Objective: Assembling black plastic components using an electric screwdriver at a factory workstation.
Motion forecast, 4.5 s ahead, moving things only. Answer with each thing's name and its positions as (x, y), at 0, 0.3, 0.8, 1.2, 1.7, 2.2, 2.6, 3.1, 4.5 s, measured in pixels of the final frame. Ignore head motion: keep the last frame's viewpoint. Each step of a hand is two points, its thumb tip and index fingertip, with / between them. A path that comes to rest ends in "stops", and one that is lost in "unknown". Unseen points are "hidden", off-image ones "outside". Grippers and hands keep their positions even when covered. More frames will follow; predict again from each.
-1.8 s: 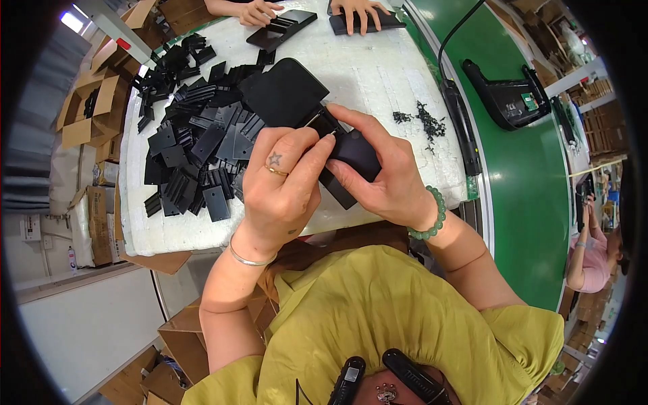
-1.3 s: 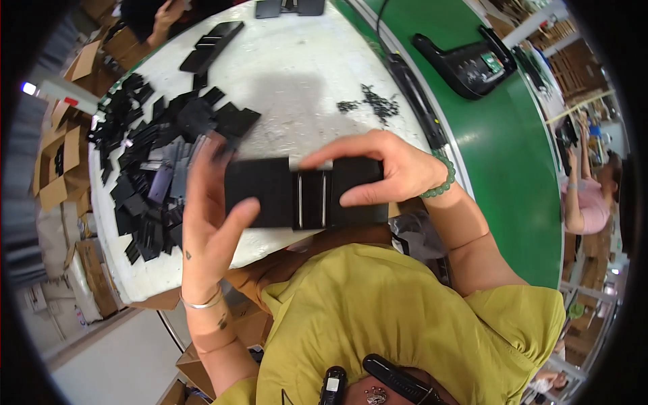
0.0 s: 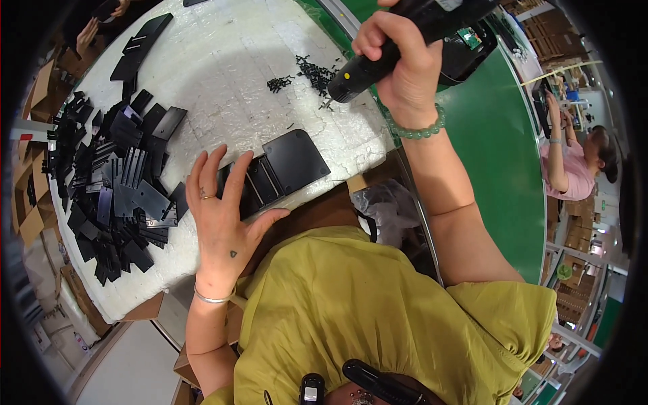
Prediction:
black electric screwdriver: (410, 35) (392, 34) (448, 79) (413, 133) (284, 199) (325, 154) (375, 139) (351, 144) (113, 247)
small black cover plate: hidden hidden hidden hidden hidden (170, 188) (262, 181) (259, 178) (264, 170)
left hand: (278, 208)/(249, 157) (279, 188)/(256, 153) (301, 134)/(293, 123) (287, 147)/(277, 140) (242, 181)/(220, 151) (165, 191)/(151, 183) (252, 178)/(246, 164) (259, 173)/(238, 145) (278, 188)/(255, 155)
right hand: (385, 7)/outside (370, 14)/(373, 1) (477, 70)/outside (514, 179)/(548, 76) (433, 218)/(457, 83) (472, 158)/(455, 39) (488, 142)/(481, 54) (467, 149)/(455, 39) (206, 179)/(185, 119)

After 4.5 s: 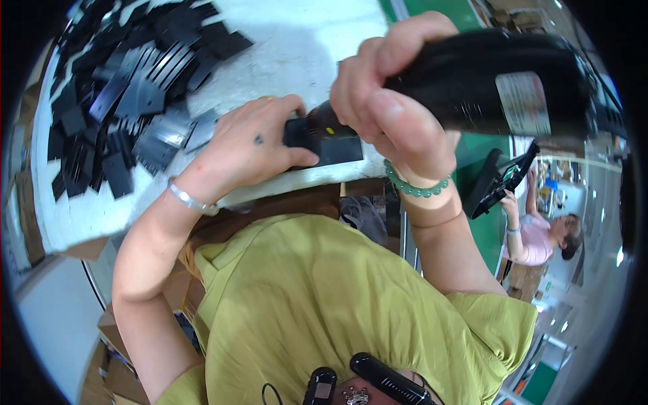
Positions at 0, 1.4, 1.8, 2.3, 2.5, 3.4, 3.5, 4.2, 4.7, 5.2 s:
black electric screwdriver: (456, 89) (510, 119) (529, 154) (486, 138) (474, 131) (438, 111) (472, 115) (441, 104) (374, 85) (440, 102)
black hinged plastic stand: (304, 144) (290, 110) (290, 110) (294, 118) (291, 118) (293, 114) (284, 90) (336, 119) (44, 194) (42, 198)
small black cover plate: (301, 137) hidden hidden (296, 117) (293, 118) (295, 112) (280, 91) hidden hidden hidden
left hand: (309, 159)/(296, 119) (375, 115)/(380, 98) (378, 123)/(382, 111) (300, 107)/(286, 70) (300, 117)/(284, 87) (300, 114)/(284, 89) (287, 93)/(270, 67) (129, 154)/(170, 120) (34, 217)/(36, 211) outside
right hand: (388, 104)/(398, 47) (507, 106)/(517, 81) (548, 172)/(571, 141) (476, 157)/(499, 93) (446, 154)/(455, 85) (354, 121)/(385, 80) (477, 105)/(471, 46) (362, 164)/(363, 57) (352, 66)/(348, 32) (421, 92)/(414, 58)

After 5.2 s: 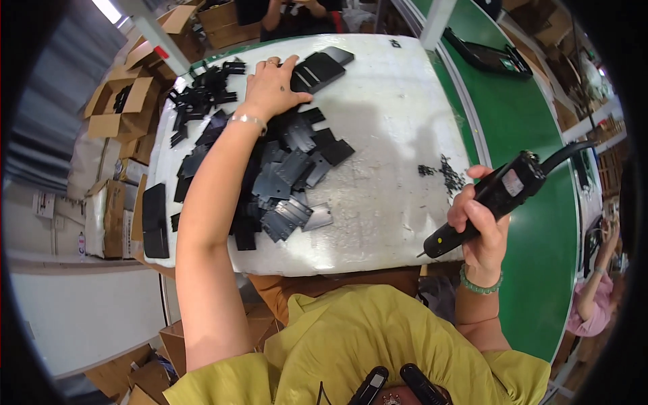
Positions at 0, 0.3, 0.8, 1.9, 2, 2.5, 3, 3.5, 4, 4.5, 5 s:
black electric screwdriver: (486, 205) (527, 197) (523, 186) (500, 239) (487, 230) (500, 226) (499, 226) (501, 226) (475, 209) (454, 196) (503, 177)
black hinged plastic stand: (309, 77) (319, 69) (396, 217) (387, 221) (387, 221) (387, 221) (387, 221) (389, 221) (388, 223) (391, 223) (383, 222)
small black cover plate: hidden hidden hidden hidden hidden (305, 196) (388, 221) (390, 221) (390, 222) (390, 222) (384, 221)
left hand: (301, 97)/(290, 60) (299, 92)/(301, 51) (368, 242)/(391, 194) (408, 228)/(420, 211) (392, 227)/(404, 199) (295, 199)/(309, 183) (385, 213)/(396, 203) (389, 215)/(403, 195) (390, 221)/(385, 201) (393, 222)/(386, 202) (385, 226)/(382, 204)
right hand: (470, 201)/(470, 168) (525, 189)/(528, 160) (514, 173)/(520, 154) (523, 259)/(551, 211) (509, 247)/(532, 194) (522, 234)/(537, 181) (523, 240)/(534, 191) (522, 239)/(534, 194) (481, 211)/(479, 155) (431, 202)/(433, 169) (483, 154)/(486, 138)

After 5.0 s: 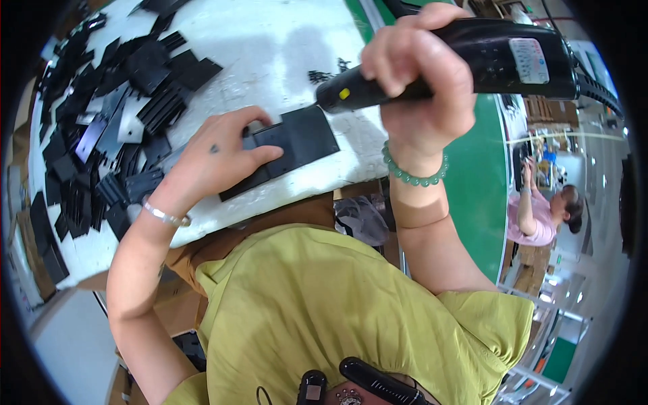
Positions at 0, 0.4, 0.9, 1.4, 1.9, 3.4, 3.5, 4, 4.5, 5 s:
black electric screwdriver: (451, 66) (453, 83) (499, 136) (493, 149) (459, 144) (461, 202) (454, 182) (415, 163) (364, 178) (398, 136)
left hand: (275, 156)/(267, 129) (285, 136)/(282, 100) (349, 131)/(349, 114) (332, 137)/(328, 128) (296, 159)/(303, 122) (275, 133)/(299, 145) (301, 165)/(328, 161) (270, 139)/(255, 109) (278, 148)/(261, 121) (271, 137)/(257, 108)
right hand: (416, 29)/(417, 13) (430, 67)/(440, 58) (523, 136)/(535, 96) (531, 188)/(555, 145) (484, 171)/(519, 102) (523, 279)/(568, 241) (519, 256)/(572, 214) (422, 172)/(428, 91) (336, 194)/(361, 141) (392, 132)/(393, 69)

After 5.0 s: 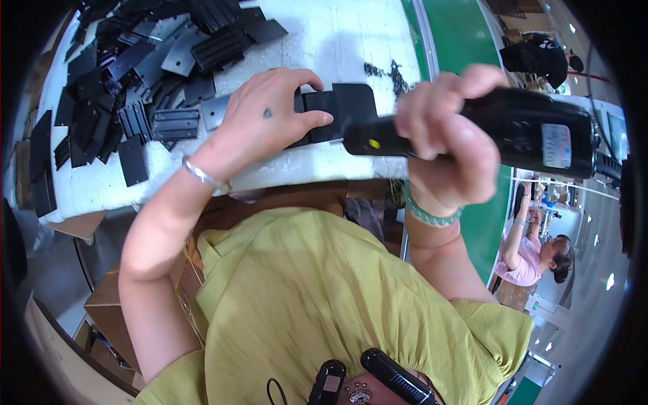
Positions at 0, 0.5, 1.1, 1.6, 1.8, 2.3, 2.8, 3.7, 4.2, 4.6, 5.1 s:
black electric screwdriver: (476, 132) (447, 90) (353, 83) (355, 84) (341, 84) (367, 52) (355, 75) (383, 65) (411, 82) (498, 160) (493, 119)
black hinged plastic stand: (43, 165) (43, 165) (43, 165) (43, 165) (44, 177) (131, 332) hidden hidden hidden hidden hidden
black hinged plastic stand: (316, 116) (360, 83) (30, 125) (42, 167) (42, 175) (134, 336) hidden hidden hidden hidden hidden
black hinged plastic stand: hidden outside outside outside outside outside outside outside outside (354, 61) (337, 118)
open cardboard box of black parts: (152, 304) (152, 304) (152, 304) (152, 304) (152, 304) (152, 304) (166, 315) (182, 250) stops
left hand: (321, 113)/(312, 83) (341, 89)/(340, 71) (50, 196)/(53, 191) (44, 189)/(45, 188) (47, 189)/(47, 192) (138, 335)/(147, 325) (170, 287)/(174, 288) (205, 201)/(194, 202) outside (319, 87)/(348, 33) (298, 130)/(316, 115)
right hand: (474, 127)/(482, 81) (369, 128)/(381, 62) (333, 74)/(320, 23) (342, 56)/(329, 19) (325, 57)/(315, 20) (360, 11)/outside (354, 46)/(335, 26) (383, 55)/(369, 26) (408, 80)/(394, 48) (503, 157)/(513, 130) (493, 103)/(500, 93)

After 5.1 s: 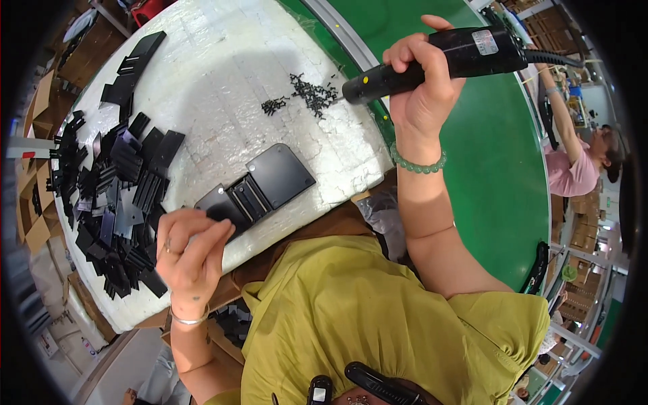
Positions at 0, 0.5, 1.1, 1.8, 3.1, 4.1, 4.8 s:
black electric screwdriver: (437, 63) (434, 34) (426, 121) (393, 179) (408, 148) (351, 158) (217, 211)
small black cover plate: hidden hidden hidden (189, 219) (253, 187) (264, 192) (268, 192)
left hand: (227, 230)/(222, 220) (215, 202)/(204, 202) (274, 172)/(261, 164) (196, 230)/(181, 201) (255, 179)/(251, 163) (264, 194)/(248, 170) (270, 189)/(255, 168)
right hand: (420, 41)/(425, 18) (421, 9)/outside (520, 122)/(520, 30) (457, 202)/(485, 99) (473, 162)/(483, 87) (424, 177)/(403, 64) (216, 219)/(177, 170)

